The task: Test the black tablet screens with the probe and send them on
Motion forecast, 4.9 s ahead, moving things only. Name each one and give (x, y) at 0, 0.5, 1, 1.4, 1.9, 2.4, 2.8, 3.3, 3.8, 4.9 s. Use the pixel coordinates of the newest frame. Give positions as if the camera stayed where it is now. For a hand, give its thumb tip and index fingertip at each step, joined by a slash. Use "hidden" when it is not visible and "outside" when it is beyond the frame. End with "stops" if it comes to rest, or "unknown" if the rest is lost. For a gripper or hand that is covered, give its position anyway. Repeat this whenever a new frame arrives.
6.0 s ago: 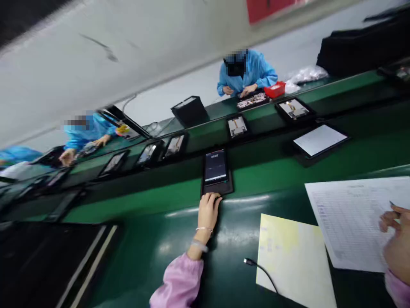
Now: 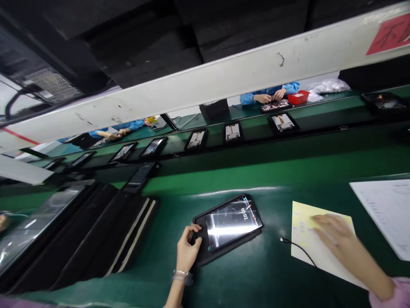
black tablet in foam tray: (227, 227) (240, 239) stops
black probe cable: (299, 246) (292, 234) (291, 230) (289, 229) (289, 228) (287, 228) (287, 228) (287, 228) (287, 228) (284, 225)
left hand: (200, 237)/(197, 234) (205, 240)/(208, 232) (207, 240)/(213, 231) (207, 240)/(213, 232) (207, 240)/(213, 231) (253, 256)/(265, 246) (262, 261)/(267, 259) (261, 263)/(262, 260) (257, 269)/(258, 266) (272, 260)/(263, 239)
right hand: (321, 235)/(310, 224) (285, 228)/(282, 229) (280, 227)/(279, 228) (281, 226)/(280, 228) (278, 225)/(275, 227) (286, 219)/(281, 206) (289, 220)/(283, 215) (281, 227)/(276, 226) (280, 226)/(276, 227) (282, 228)/(278, 225)

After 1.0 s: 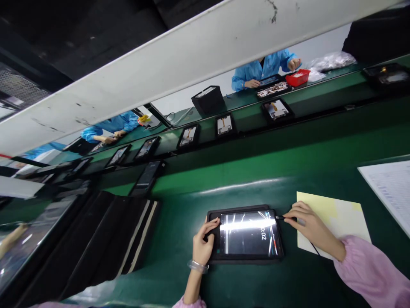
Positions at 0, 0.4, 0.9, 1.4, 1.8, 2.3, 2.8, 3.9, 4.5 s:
black probe cable: (296, 222) (294, 220) (294, 219) (292, 219) (292, 219) (292, 219) (292, 219) (289, 216) (291, 222)
left hand: (212, 236)/(217, 227) (211, 236)/(217, 227) (211, 236)/(217, 227) (258, 250)/(270, 240) (267, 255)/(272, 253) (267, 257)/(268, 254) (263, 263)/(264, 260) (278, 253)/(268, 232) (292, 266)/(283, 220)
right hand: (285, 219)/(283, 220) (285, 218)/(284, 220) (283, 217)/(280, 219) (291, 211)/(285, 198) (294, 212)/(287, 207) (285, 219)/(281, 218) (284, 218)/(280, 219) (287, 220)/(282, 216) (283, 220)/(280, 222)

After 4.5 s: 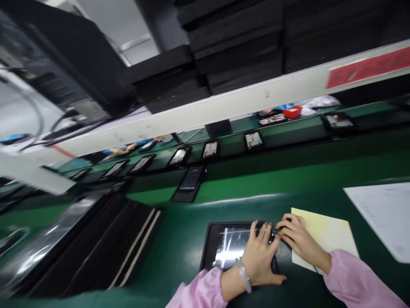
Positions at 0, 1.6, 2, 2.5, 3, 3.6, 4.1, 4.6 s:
black tablet in foam tray: (238, 248) (237, 207) (248, 183) (281, 175) stops
black probe cable: (288, 237) (319, 250) (319, 250) (319, 250) (319, 250) (319, 250) (319, 250) hidden
white printed form: (386, 216) (386, 216) (386, 216) (386, 216) (386, 216) (386, 216) outside (402, 234)
left hand: (289, 283)/(280, 234) (253, 212)/(226, 197) (264, 189)/(241, 179) (259, 188)/(246, 182) (257, 188)/(245, 183) (257, 189)/(245, 183) (308, 201)/(306, 194) (366, 242)/(354, 221)
right hand: (281, 234)/(278, 236) outside outside (403, 230)/(394, 230) outside outside outside outside

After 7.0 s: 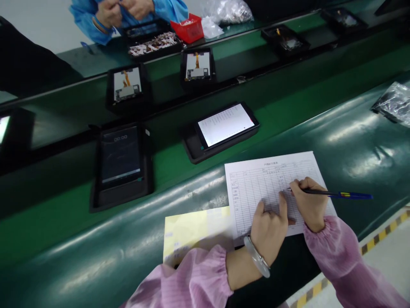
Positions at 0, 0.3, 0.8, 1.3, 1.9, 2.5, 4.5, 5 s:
black tablet in foam tray: (122, 164) (122, 164) (122, 164) (122, 164) (122, 164) (122, 164) hidden outside
blue and black pen: (332, 193) (330, 192) (329, 191) (328, 192) (356, 213) (310, 214) (309, 289) (309, 289)
black probe cable: hidden hidden hidden hidden hidden hidden (220, 276) (196, 269)
left hand: (292, 223)/(280, 194) (290, 220)/(281, 195) (291, 220)/(281, 195) (292, 221)/(280, 195) (293, 223)/(281, 194) (256, 217)/(247, 194) unknown
right hand: (294, 182)/(301, 195) (293, 182)/(300, 194) (293, 182)/(301, 194) (292, 183)/(301, 195) (308, 172)/(306, 185) (301, 172)/(291, 162) (217, 262)/(217, 240) (186, 269)/(183, 252)

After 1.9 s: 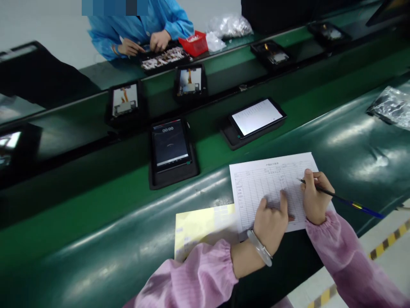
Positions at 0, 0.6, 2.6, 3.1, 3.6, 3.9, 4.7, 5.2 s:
black tablet in foam tray: (172, 151) (172, 151) hidden (126, 298) (133, 285) (134, 287) (116, 299) (116, 299)
blue and black pen: (340, 198) (306, 205) (300, 251) (300, 251) (300, 251) hidden hidden hidden
black probe cable: hidden hidden (227, 265) (206, 256) (182, 240) (178, 243) (179, 237) (178, 238)
left hand: (295, 220)/(282, 193) (259, 214)/(250, 193) unknown
right hand: (306, 171)/(305, 183) (300, 171)/(291, 163) (223, 257)/(223, 236) (196, 258)/(192, 245) (169, 241)/(171, 238) (165, 245)/(167, 239) (172, 234)/(170, 225) (170, 237)/(173, 235)

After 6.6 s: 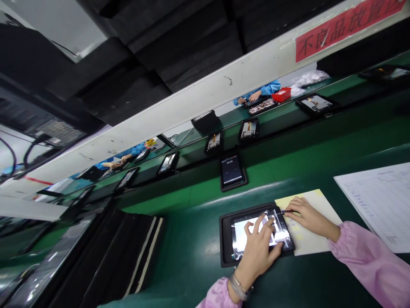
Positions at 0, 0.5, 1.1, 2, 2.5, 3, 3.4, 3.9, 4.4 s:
black tablet in foam tray: (256, 234) (253, 236) (246, 248) (216, 255) (205, 195) (216, 175) stops
black tablet in foam tray: (233, 170) (233, 170) (233, 170) (233, 170) (233, 170) (261, 161) (266, 154) (263, 153) (236, 225)
black probe cable: (294, 211) (293, 211) (293, 217) hidden hidden (307, 204) (312, 202) (317, 220) (332, 211)
left hand: (280, 244)/(276, 233) (295, 244)/(281, 213) (295, 265)/(278, 213) (242, 269)/(217, 244) (222, 202)/(200, 190) (268, 180)/(250, 165) (266, 168)/(251, 159) (260, 157)/(261, 157) (221, 216)/(222, 212)

